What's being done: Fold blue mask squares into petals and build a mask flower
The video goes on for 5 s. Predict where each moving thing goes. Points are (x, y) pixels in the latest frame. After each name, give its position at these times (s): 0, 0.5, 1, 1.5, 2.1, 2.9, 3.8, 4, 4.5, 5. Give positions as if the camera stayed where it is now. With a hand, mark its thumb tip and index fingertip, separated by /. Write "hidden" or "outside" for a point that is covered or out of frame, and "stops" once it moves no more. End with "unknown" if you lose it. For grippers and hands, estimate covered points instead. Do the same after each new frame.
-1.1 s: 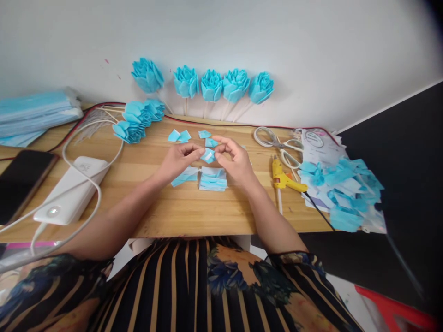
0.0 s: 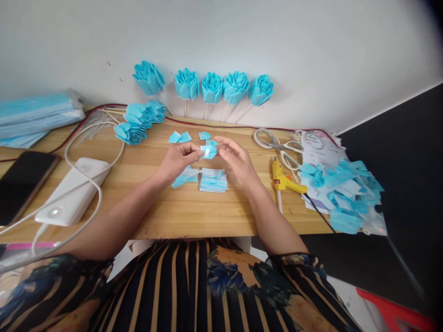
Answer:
loose blue mask squares: (186, 176) (186, 176) (186, 176) (186, 176) (187, 174) (195, 154) (199, 151) stops
left hand: (205, 155)/(200, 158) (201, 150)/(197, 156) (182, 135)/(185, 140) (186, 130)/(186, 145) (183, 179)/(184, 178) (191, 143)/(194, 139) (203, 166)/(201, 169) stops
right hand: (217, 151)/(212, 139) (218, 154)/(215, 137) (220, 157)/(219, 142) (216, 154)/(211, 147) (212, 158)/(205, 152) (206, 172)/(210, 172) (210, 172)/(207, 162) (209, 170)/(209, 166) (211, 167)/(208, 157) (209, 166)/(202, 153)

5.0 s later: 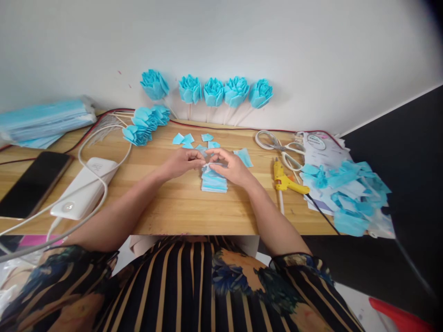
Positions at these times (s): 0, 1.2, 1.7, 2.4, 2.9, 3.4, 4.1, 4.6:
left hand: (205, 163)/(201, 166) (202, 153)/(195, 162) (203, 147)/(197, 163) (203, 148)/(204, 166) (199, 145)/(200, 158) (200, 146)/(201, 159) (201, 150)/(201, 161) (202, 151)/(196, 164)
right hand: (211, 166)/(204, 153) (215, 160)/(208, 151) (207, 172)/(202, 160) (209, 160)/(210, 163) (275, 175)/(272, 177) (310, 274)/(299, 259) (250, 155)/(253, 159) (290, 156)/(291, 144)

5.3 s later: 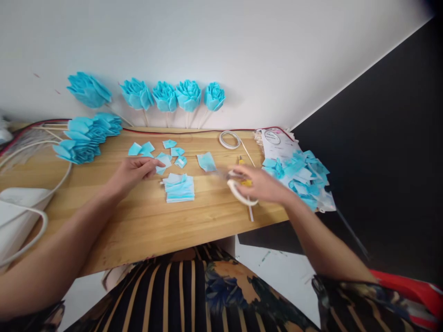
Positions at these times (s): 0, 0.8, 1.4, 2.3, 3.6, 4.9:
stack of blue mask squares: (179, 188) (196, 178) (177, 190) (177, 194) stops
white-handled scissors: (230, 178) (223, 199) stops
white tape roll: (229, 140) (229, 140) (229, 140) (229, 140) (229, 140) (212, 136)
left hand: (160, 162)/(162, 169) (194, 190)/(205, 183) (174, 203)/(177, 200) (168, 180)/(171, 180) (168, 182)/(171, 182) (167, 178)/(160, 188)
right hand: (235, 183)/(226, 167) (229, 211)/(224, 195) (236, 202)/(233, 192) (278, 173)/(277, 166) (276, 152)/(275, 148) (221, 133)/(221, 134)

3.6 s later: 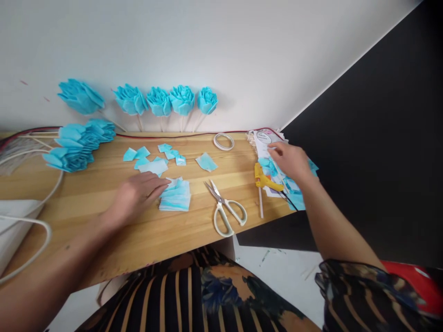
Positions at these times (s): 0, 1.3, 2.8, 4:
white tape roll: (224, 141) (206, 139) (173, 177) (175, 181)
left hand: (166, 186)/(169, 185) (165, 182)/(158, 192) (159, 179)/(163, 194) (157, 186)/(164, 194)
right hand: (269, 151)/(267, 148) (215, 135)/(216, 136) (188, 168)/(185, 169) (190, 174)/(187, 179)

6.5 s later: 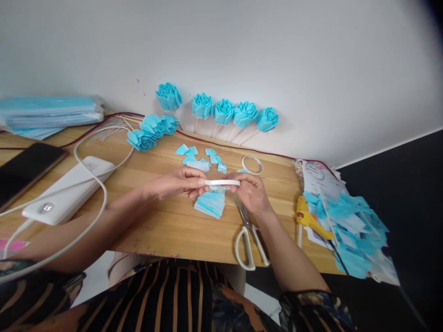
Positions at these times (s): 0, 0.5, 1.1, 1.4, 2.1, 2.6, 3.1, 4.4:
white tape roll: (222, 184) (222, 179) (216, 162) (221, 178) (261, 145) (259, 148) (259, 157) (225, 180)
left hand: (208, 183)/(205, 192) (198, 165)/(209, 184) (202, 164)/(200, 172) (208, 176)/(210, 177) unknown
right hand: (241, 183)/(233, 185) (244, 181)/(233, 180) (249, 166)/(242, 152) (232, 183)/(226, 178) (266, 156)/(263, 153) (265, 156)/(260, 153) (257, 164)/(253, 161) (239, 177)/(232, 170)

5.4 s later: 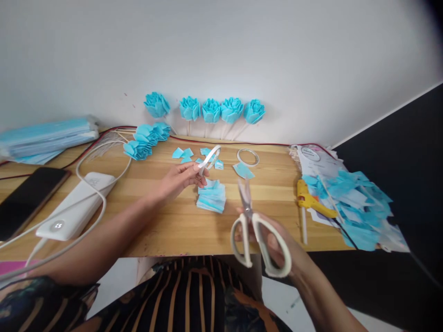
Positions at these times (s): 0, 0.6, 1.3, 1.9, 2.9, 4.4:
white-handled scissors: hidden (230, 215) (225, 202) (227, 201) (225, 229) (231, 205)
white tape roll: (210, 159) (217, 166) (222, 171) (222, 171) (215, 166) (220, 170)
left hand: (203, 165)/(208, 175) (206, 173)/(211, 184) (210, 183)/(209, 194) (212, 185)/(212, 192) (207, 171)/(203, 184) (207, 181)/(202, 193)

